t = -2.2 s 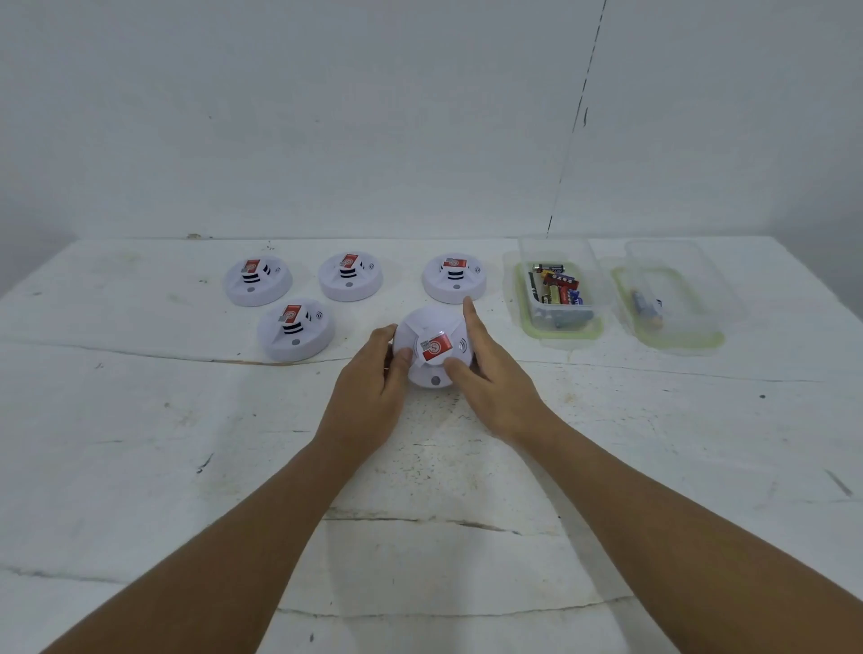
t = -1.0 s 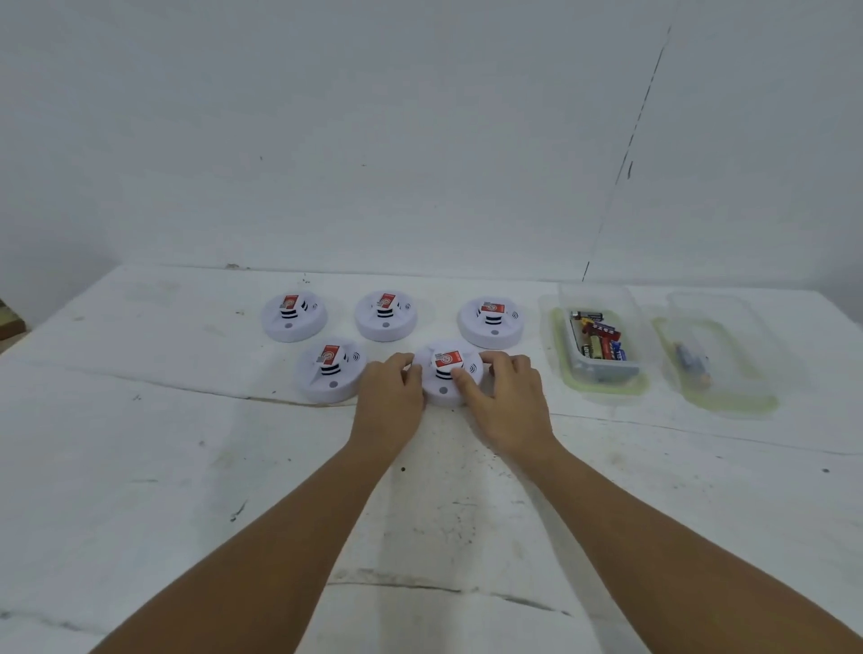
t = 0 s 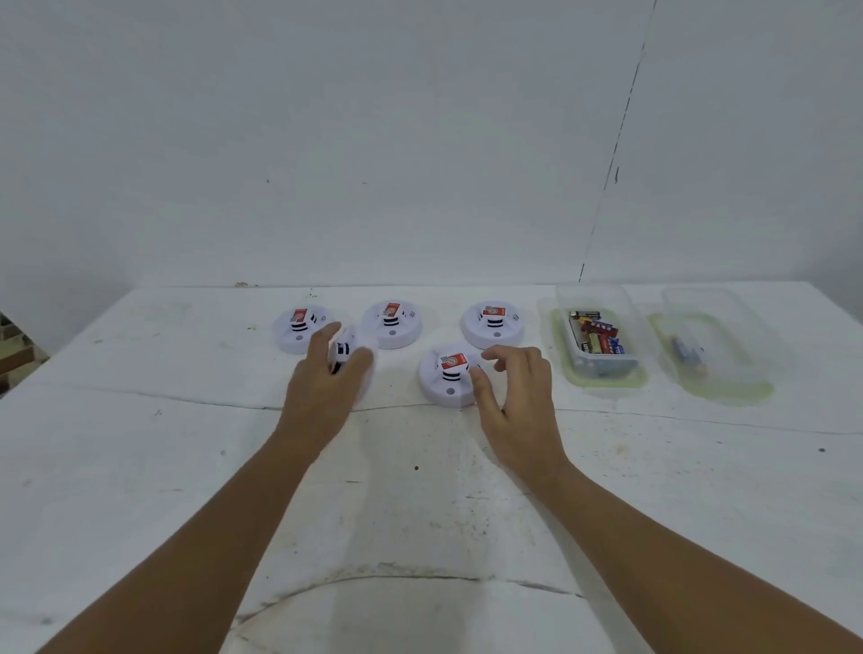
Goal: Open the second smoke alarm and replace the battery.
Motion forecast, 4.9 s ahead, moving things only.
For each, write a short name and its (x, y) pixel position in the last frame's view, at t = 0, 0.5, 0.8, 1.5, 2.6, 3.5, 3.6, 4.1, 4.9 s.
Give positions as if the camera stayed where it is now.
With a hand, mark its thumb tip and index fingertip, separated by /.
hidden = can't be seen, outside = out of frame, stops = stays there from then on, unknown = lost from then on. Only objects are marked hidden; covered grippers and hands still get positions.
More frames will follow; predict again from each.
white round smoke alarm: (347, 357) (410, 368) (428, 362) (453, 373) (483, 378) stops
white plastic mounting plate: hidden (420, 363) (431, 358) (501, 379) (532, 451) stops
black AA battery: hidden hidden hidden (472, 390) (506, 385) (509, 390) (509, 388) (545, 382) (541, 390)
black AA battery: hidden hidden hidden (465, 384) (499, 382) (498, 385) stops
left hand: (365, 350)/(349, 330) (388, 312)/(438, 322) (405, 312)/(459, 324) (438, 318)/(469, 330) (461, 336)/(508, 340) (470, 343)/(494, 344) (470, 343)/(494, 346) (473, 340)/(499, 341) (471, 335)/(503, 348)
right hand: (476, 370)/(483, 357) (414, 381)/(425, 334) (425, 379)/(437, 326) (502, 411)/(516, 351) (507, 392)/(510, 371) (508, 372)/(524, 367) (513, 368)/(526, 357) (515, 376)/(504, 366) (498, 403)/(495, 375)

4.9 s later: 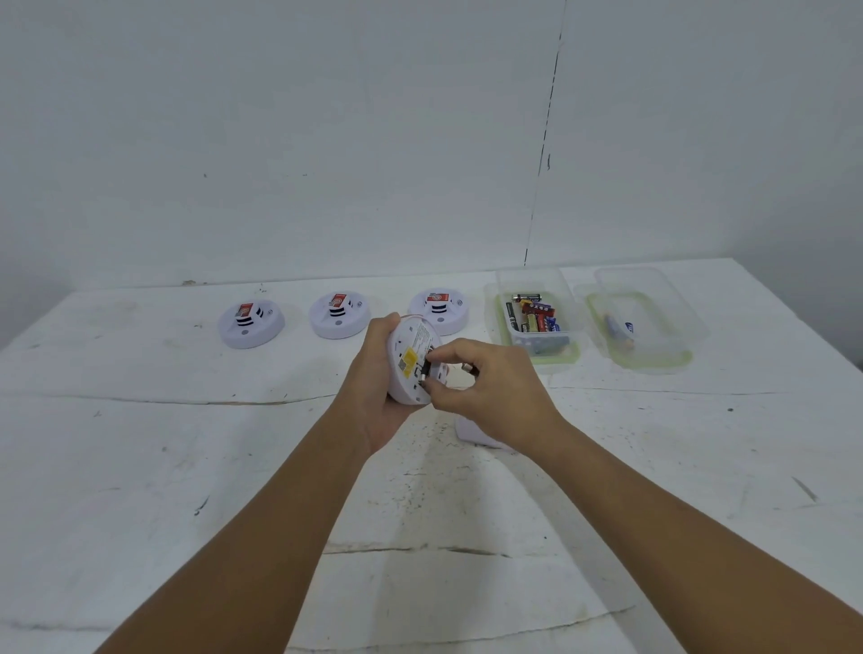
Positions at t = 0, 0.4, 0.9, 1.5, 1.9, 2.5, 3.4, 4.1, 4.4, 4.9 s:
white round smoke alarm: (413, 360) (411, 360) (469, 338) (555, 310) (545, 310) (531, 305) (477, 305) (468, 314) (466, 317) (448, 325)
black AA battery: (471, 368) (465, 377) (553, 341) hidden hidden (642, 330) hidden hidden hidden hidden
black AA battery: (427, 368) (468, 349) (518, 325) (656, 299) hidden hidden hidden hidden hidden hidden
black and silver AA battery: hidden hidden hidden hidden hidden hidden hidden hidden (515, 316) (499, 281)
left hand: (402, 319)/(436, 330) (398, 325)/(429, 332) (459, 293)/(478, 302) (550, 265)/(570, 275) (538, 266)/(561, 273) (523, 258)/(541, 266) (467, 266)/(483, 275) (454, 275)/(472, 286) (453, 276)/(467, 286) (428, 286)/(461, 290)
right hand: (431, 383)/(428, 357) (424, 372)/(425, 354) (527, 332)/(516, 313) (639, 308)/(643, 300) (647, 318)/(644, 315) (658, 306)/(648, 287) (551, 302)/(544, 303) (517, 329)/(512, 324) (522, 325)/(515, 313) (497, 284)/(485, 267)

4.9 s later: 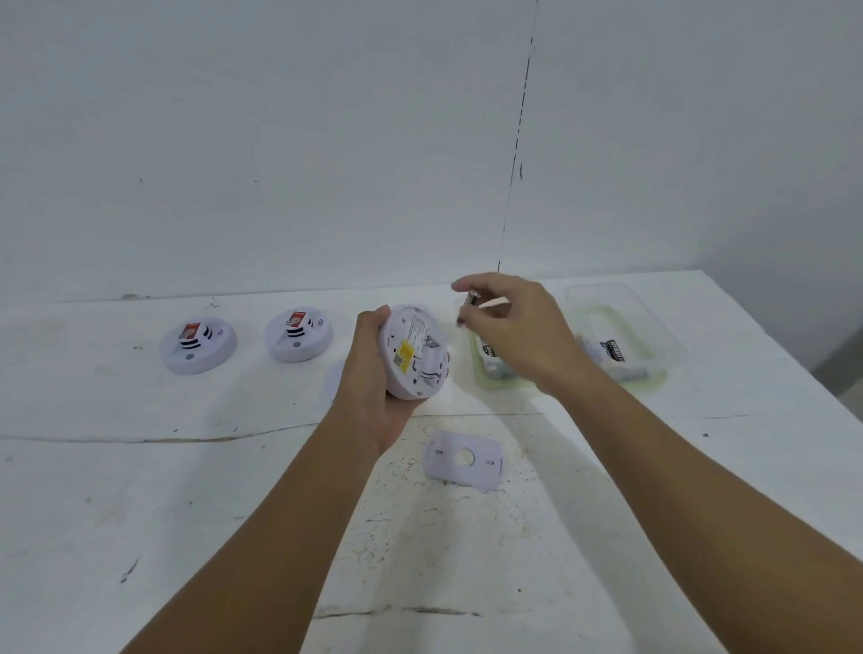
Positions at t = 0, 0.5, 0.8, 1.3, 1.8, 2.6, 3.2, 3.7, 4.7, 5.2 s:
white round smoke alarm: (414, 353) (372, 391) (382, 398) (397, 386) (400, 380) (409, 371) (412, 372) (418, 372) stops
black and silver AA battery: (468, 306) (398, 390) (405, 385) (419, 395) (423, 389) (432, 382) (433, 378) (441, 383) stops
left hand: (391, 311)/(428, 315) (346, 349)/(396, 351) (354, 356)/(396, 355) (373, 343)/(414, 348) (374, 338)/(415, 337) (388, 330)/(428, 330) (391, 331)/(430, 334) (400, 332)/(437, 333) (405, 324)/(435, 327) (412, 323)/(438, 327)
right hand: (467, 309)/(453, 290) (406, 387)/(401, 381) (404, 372)/(431, 360) (427, 388)/(426, 366) (426, 382)/(432, 362) (430, 373)/(443, 354) (439, 376)/(442, 356) (445, 376)/(451, 360) (448, 374)/(454, 355) (447, 388)/(447, 361)

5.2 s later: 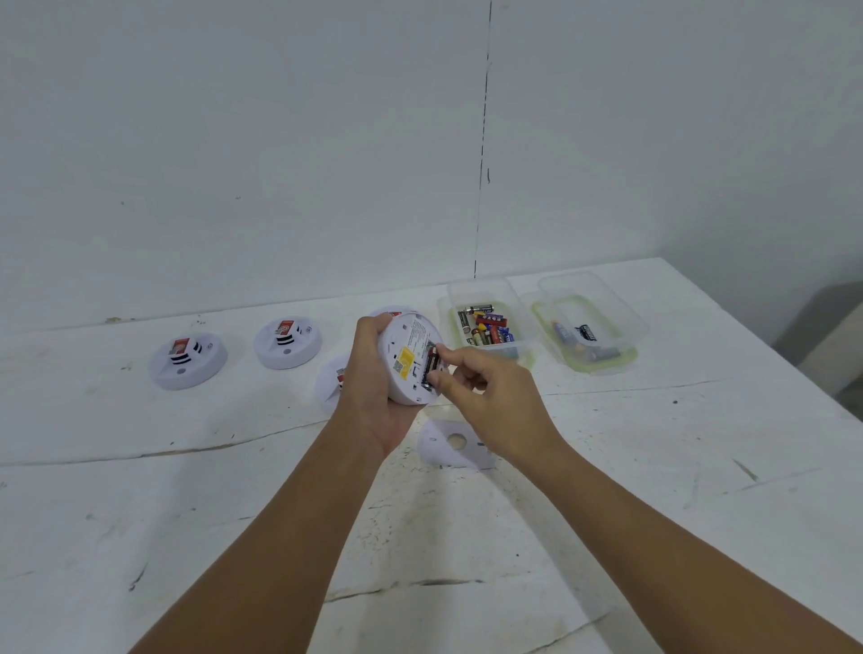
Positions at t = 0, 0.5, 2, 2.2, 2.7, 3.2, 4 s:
white round smoke alarm: (411, 359) (426, 331) (399, 354) (391, 367) (380, 384) (381, 382) (400, 365)
black and silver AA battery: (431, 368) (437, 340) (417, 362) (413, 374) (403, 402) (412, 383) (425, 355)
black and silver AA battery: hidden hidden (449, 306) (451, 361) (422, 383) (402, 393) (419, 381)
left hand: (399, 315)/(423, 319) (414, 289)/(437, 305) (377, 317)/(409, 315) (366, 331)/(401, 330) (358, 345)/(398, 344) (363, 343)/(404, 344) (378, 324)/(420, 332)
right hand: (436, 374)/(433, 350) (471, 319)/(462, 312) (455, 304)/(442, 291) (427, 363)/(432, 356) (400, 389)/(402, 371) (397, 414)/(397, 372) (422, 396)/(416, 359)

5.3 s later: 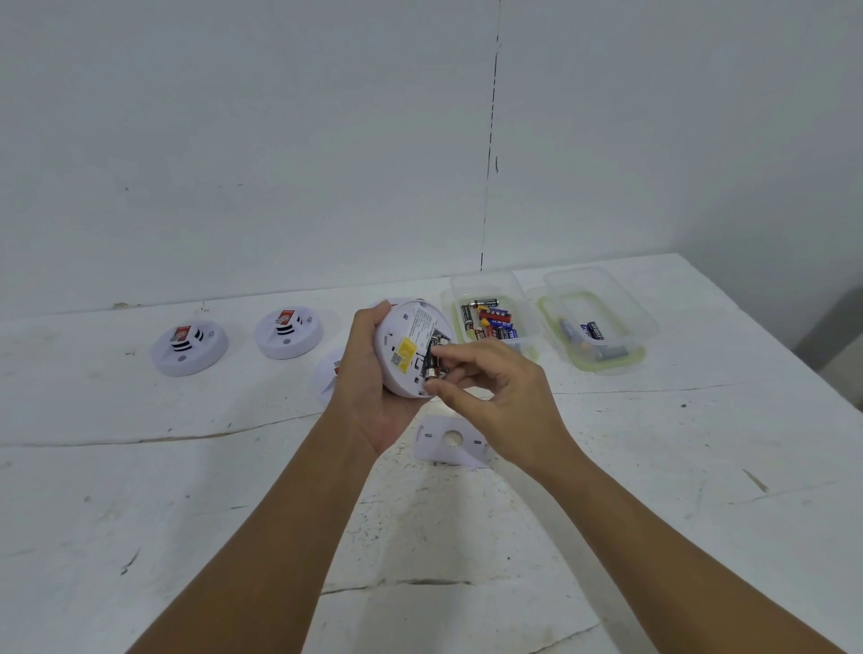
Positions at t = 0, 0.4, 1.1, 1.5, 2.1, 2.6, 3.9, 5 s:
white round smoke alarm: (413, 349) (404, 353) (397, 352) (396, 359) (383, 371) (379, 378) (391, 375) (431, 418)
white plastic mounting plate: (453, 441) (453, 441) (453, 441) (453, 441) (446, 438) (433, 367) (402, 370) hidden
black and silver AA battery: (444, 342) (434, 347) (423, 347) (421, 362) (404, 383) (403, 399) hidden hidden
black and silver AA battery: (431, 360) (421, 361) (414, 359) (414, 362) (397, 379) (395, 395) hidden hidden
left hand: (400, 305)/(437, 307) (392, 310)/(428, 315) (377, 312)/(418, 319) (379, 320)/(415, 325) (361, 329)/(396, 333) (363, 338)/(404, 340) (370, 329)/(413, 334) (400, 418)/(396, 389)
right hand: (433, 384)/(437, 348) (426, 382)/(424, 354) (413, 379)/(416, 354) (407, 382)/(428, 356) (440, 468)/(430, 421) (424, 399)/(419, 348) (385, 400)/(405, 341) (446, 448)/(455, 372)

